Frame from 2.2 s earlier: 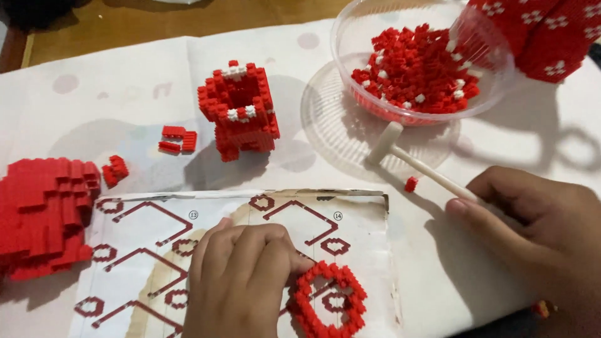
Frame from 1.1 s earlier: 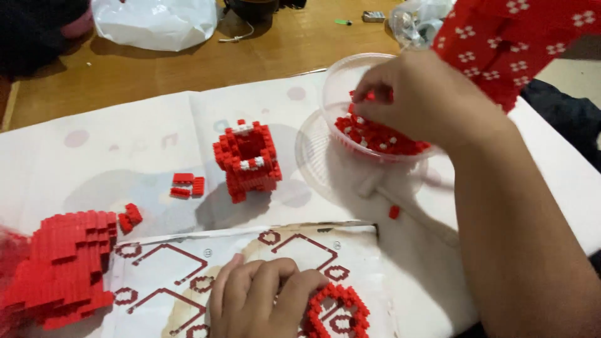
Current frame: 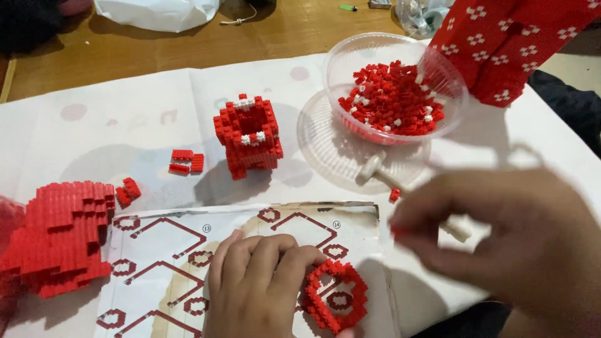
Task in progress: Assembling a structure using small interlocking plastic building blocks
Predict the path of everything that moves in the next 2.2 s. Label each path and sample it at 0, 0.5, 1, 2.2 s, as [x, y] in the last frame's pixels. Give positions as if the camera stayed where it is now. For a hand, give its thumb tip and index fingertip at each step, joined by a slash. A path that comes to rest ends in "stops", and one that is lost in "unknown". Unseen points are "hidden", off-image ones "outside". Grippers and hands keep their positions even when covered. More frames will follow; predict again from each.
tiny red block: [398, 230] [362, 260] [365, 259] [363, 270]
left hand: [305, 261]/[316, 256] [322, 258]/[301, 293] [325, 263]/[304, 294] [321, 265]/[319, 283]
right hand: [396, 231]/[397, 222] [370, 270]/[350, 243] [366, 264]/[364, 254] [364, 277]/[359, 260]

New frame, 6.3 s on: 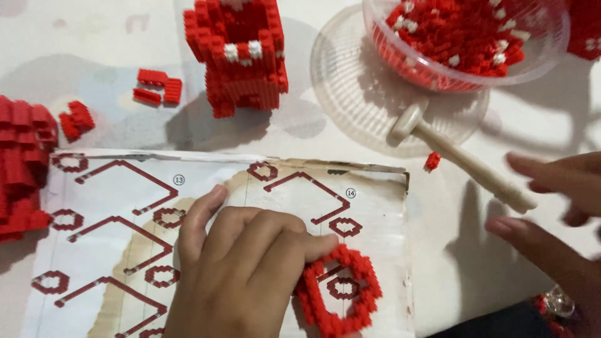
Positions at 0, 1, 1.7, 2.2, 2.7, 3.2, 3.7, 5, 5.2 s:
small cream plastic mallet: [457, 159] [505, 250] outside outside [563, 304] outside hidden [426, 139] [427, 136]
red block ring: [338, 289] [319, 277] [322, 268] [325, 269] [324, 270] [322, 269] [323, 268] [331, 268] [332, 269]
left hand: [340, 294]/[329, 247] [347, 323]/[304, 240] [344, 314]/[304, 236] [346, 313]/[303, 234] [345, 315]/[306, 235] [347, 320]/[303, 236] [349, 315]/[301, 235] [299, 230]/[306, 230] [297, 228]/[305, 232]

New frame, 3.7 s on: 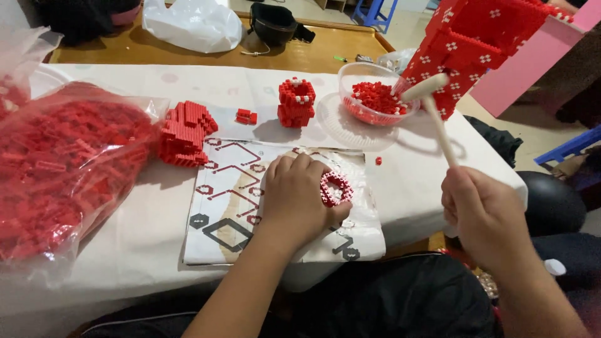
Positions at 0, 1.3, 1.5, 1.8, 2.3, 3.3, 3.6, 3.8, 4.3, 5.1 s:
small cream plastic mallet: [438, 127] [374, 135] [374, 135] [372, 139] [375, 126] stops
red block ring: [335, 189] [339, 189] [340, 189] [340, 188] [340, 186] [344, 197] [346, 190] [344, 194] [344, 195] [348, 189]
left hand: [349, 205]/[323, 178] [323, 173]/[325, 177] [322, 173]/[324, 178] [332, 173]/[325, 179] [332, 174]/[325, 181] [351, 194]/[335, 191] [353, 187]/[336, 184] [348, 189]/[334, 187] [347, 191]/[333, 185] [363, 209]/[337, 171]
right hand: [453, 170]/[455, 210] [394, 167]/[412, 191] [395, 167]/[410, 195] [393, 166]/[401, 186] [371, 214]/[349, 210] [402, 100]/[401, 97] [375, 84]/[370, 87] [372, 89]/[365, 90] [370, 88]/[364, 89] [378, 166]/[375, 163]

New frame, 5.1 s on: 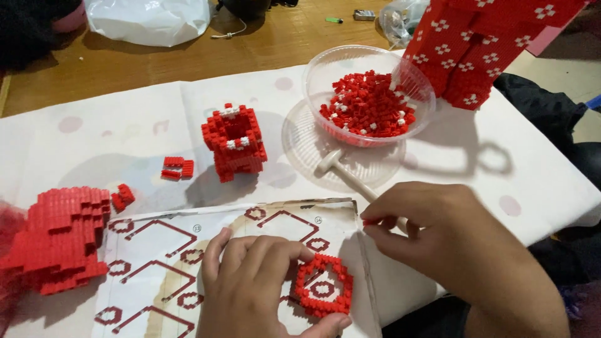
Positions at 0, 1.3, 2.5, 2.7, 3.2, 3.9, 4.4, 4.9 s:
red block ring: [324, 284] [319, 294] [322, 293] [321, 293] [324, 288] [313, 287] [314, 264] [313, 270]
tiny red block: [370, 223] [301, 272] [309, 288] [310, 288] [342, 220] [342, 233] [341, 241] [338, 244]
left hand: [348, 316]/[304, 256] [298, 271]/[297, 276] [300, 277]/[298, 287] [301, 281]/[299, 287] [292, 276]/[289, 278] [297, 277]/[297, 278] [313, 261]/[304, 261] [292, 253]/[305, 258]
right hand: [370, 234]/[365, 227] [325, 277]/[312, 270] [311, 287]/[316, 278] [312, 284]/[317, 276] [337, 229]/[343, 223] [313, 275]/[295, 276] [337, 242]/[344, 237] [333, 249]/[339, 244]

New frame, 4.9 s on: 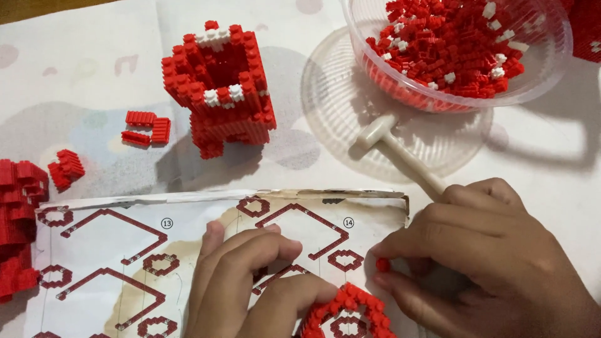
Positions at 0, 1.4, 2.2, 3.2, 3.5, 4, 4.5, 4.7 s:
small cream plastic mallet: [408, 164] [408, 164] [408, 164] [408, 164] [408, 164] [416, 177] [465, 260] [421, 315]
red block ring: [347, 317] [344, 325] [349, 320] [349, 321] outside [332, 328] [320, 315] [319, 316]
tiny red block: [382, 265] [379, 283] [372, 306] [367, 310] hidden hidden hidden hidden
left hand: [314, 288]/[334, 290] [329, 298]/[341, 287] [336, 283]/[348, 289] [346, 293]/[350, 285] [341, 319]/[347, 286] outside/[332, 274] outside/[310, 264] outside/[309, 273]
right hand: [374, 270]/[385, 266] [376, 279]/[383, 280] [380, 301]/[367, 298] [383, 271]/[378, 302] [385, 272]/[379, 290] [446, 230]/[455, 200] outside/[517, 277] outside

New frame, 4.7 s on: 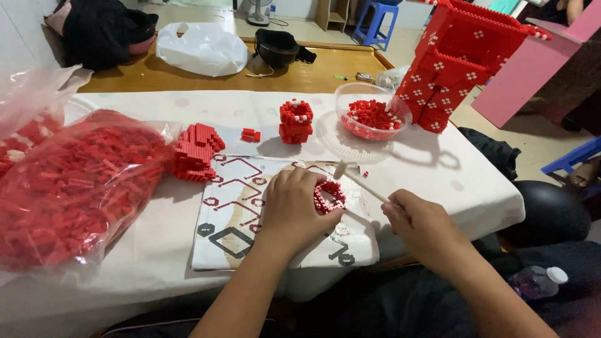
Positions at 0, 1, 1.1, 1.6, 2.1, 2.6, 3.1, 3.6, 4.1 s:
small cream plastic mallet: [364, 186] [371, 190] [415, 152] [392, 149] [373, 146] [361, 157] [362, 161] [361, 160] hidden
red block ring: [329, 197] [329, 199] [330, 196] [329, 197] [330, 198] [334, 194] [339, 198] [342, 198] [340, 191]
left hand: [342, 211]/[325, 182] [341, 211]/[325, 184] [341, 211]/[324, 183] [341, 211]/[324, 183] [345, 210]/[331, 181] [344, 213]/[333, 171] [353, 209]/[327, 183] [348, 211]/[332, 181] [348, 207]/[324, 184]
right hand: [386, 207]/[395, 223] [395, 215]/[402, 230] [411, 207]/[409, 219] [408, 212]/[407, 222] [399, 156]/[390, 170] [386, 166]/[379, 167] [381, 170]/[377, 168] [381, 171]/[385, 172] [296, 136]/[300, 132]

